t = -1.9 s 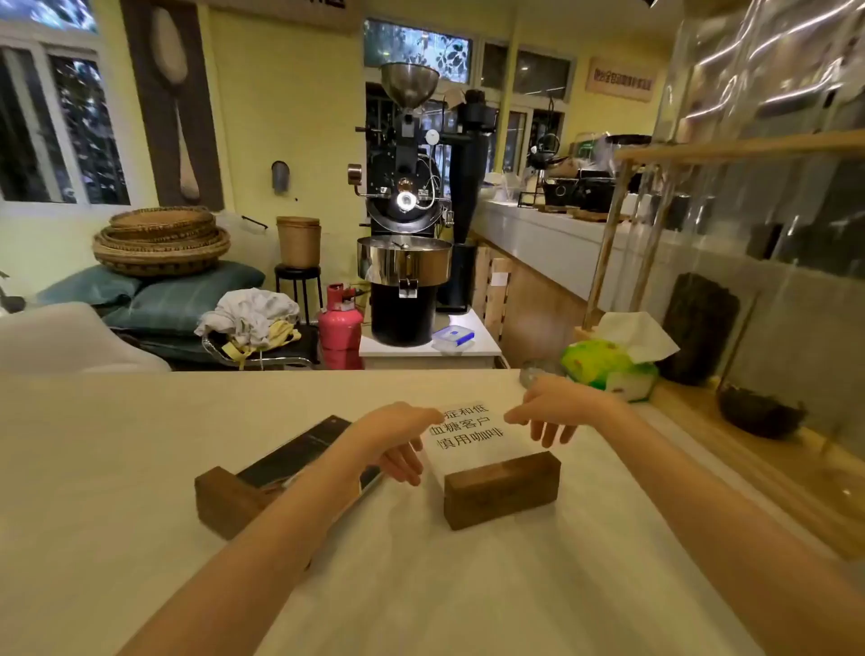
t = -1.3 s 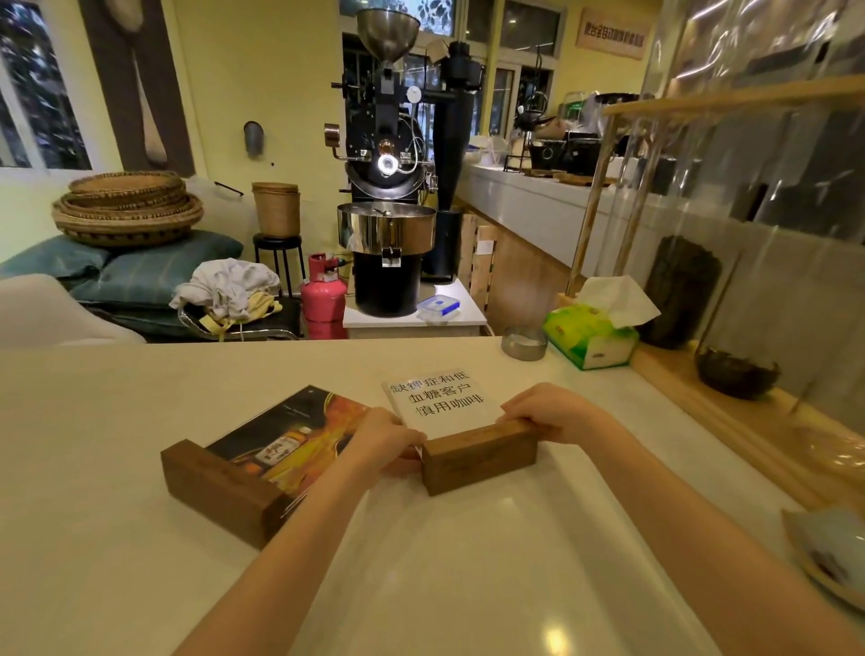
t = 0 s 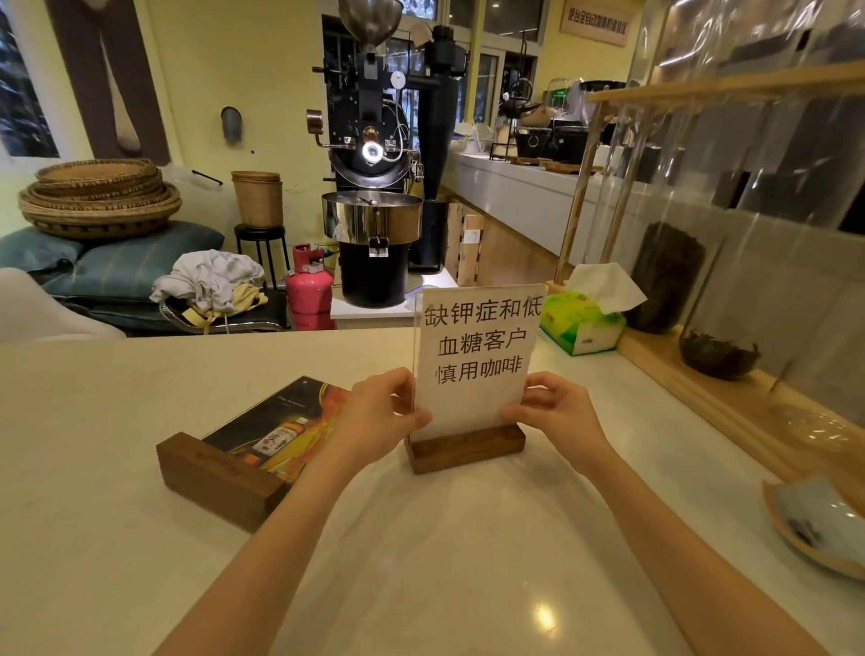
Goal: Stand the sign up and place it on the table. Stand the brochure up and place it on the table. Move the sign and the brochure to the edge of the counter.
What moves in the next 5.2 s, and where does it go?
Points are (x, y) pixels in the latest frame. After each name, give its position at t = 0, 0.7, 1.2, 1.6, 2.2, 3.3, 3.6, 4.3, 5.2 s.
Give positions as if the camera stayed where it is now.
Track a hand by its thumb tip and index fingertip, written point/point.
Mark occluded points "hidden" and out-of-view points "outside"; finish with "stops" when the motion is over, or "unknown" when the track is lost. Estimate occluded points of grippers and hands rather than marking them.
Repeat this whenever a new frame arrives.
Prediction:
white text sign with wooden base: (473, 376) (478, 375) (478, 375) (478, 375) (478, 375) (478, 375) (478, 375) (511, 377) (696, 377)
dark and orange brochure with wooden base: (262, 444) (262, 444) (259, 448) (262, 438) (272, 387) (293, 402) (295, 403) (348, 374) (597, 326)
left hand: (430, 415)/(418, 401) (378, 371)/(383, 359) (257, 413)/(245, 399) (258, 412)/(250, 395) (276, 389)/(251, 339) (307, 435)/(250, 357) (306, 440)/(252, 360) (347, 415)/(307, 342) (560, 373)/(537, 306)
right hand: (500, 411)/(509, 390) (415, 438)/(419, 431) (302, 457)/(318, 456) (305, 454)/(337, 429) (331, 408)/(356, 353) (430, 439)/(427, 425) (523, 403)/(544, 373) (536, 408)/(527, 375) (724, 416)/(720, 392)

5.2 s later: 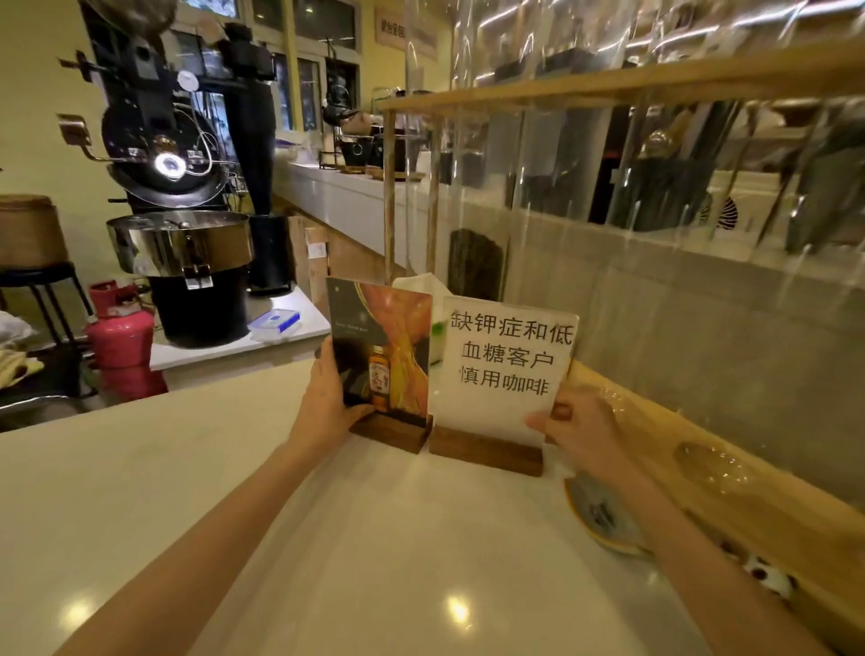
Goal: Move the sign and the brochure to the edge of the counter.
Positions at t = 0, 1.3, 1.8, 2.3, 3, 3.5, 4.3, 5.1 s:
white text sign with wooden base: (501, 384) (545, 385) stops
dark and orange brochure with wooden base: (383, 363) (455, 341) (465, 340) (462, 335) (467, 328) (472, 327) stops
left hand: (379, 406)/(343, 337) (446, 382)/(416, 305) (454, 379)/(431, 311) (452, 402)/(458, 383) (460, 398)/(463, 377) (465, 396)/(469, 376) (467, 396)/(471, 376) (496, 461)/(505, 440)
right hand: (528, 419)/(523, 394) (563, 422)/(573, 401) (564, 412)/(571, 379) (484, 288)/(504, 296) (483, 281)/(488, 295) (486, 277)/(495, 296) (493, 276)/(518, 299) (541, 305)/(538, 297)

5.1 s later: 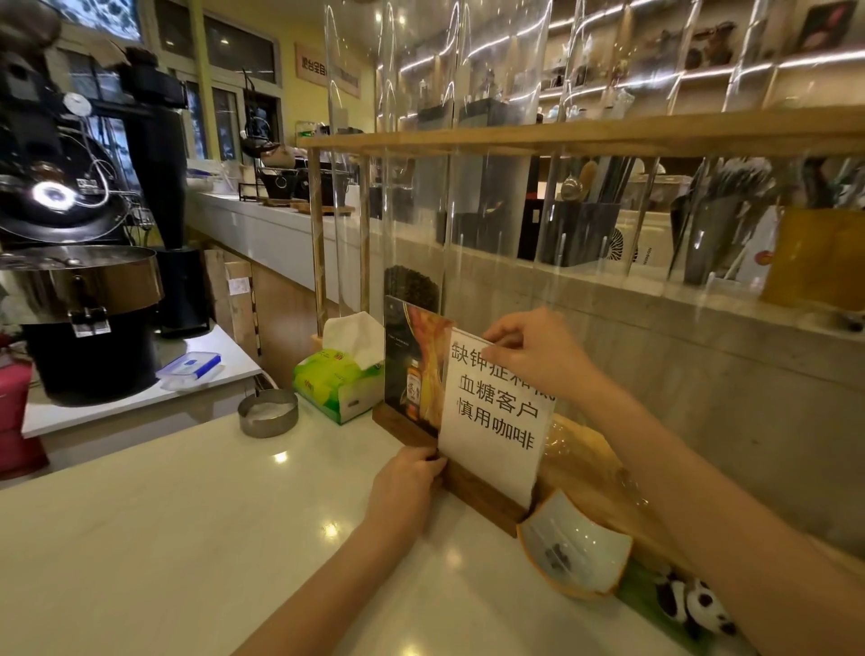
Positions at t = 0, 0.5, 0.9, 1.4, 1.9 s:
left hand: (447, 512)/(454, 488) (445, 460)/(458, 438) (451, 461)/(461, 444) stops

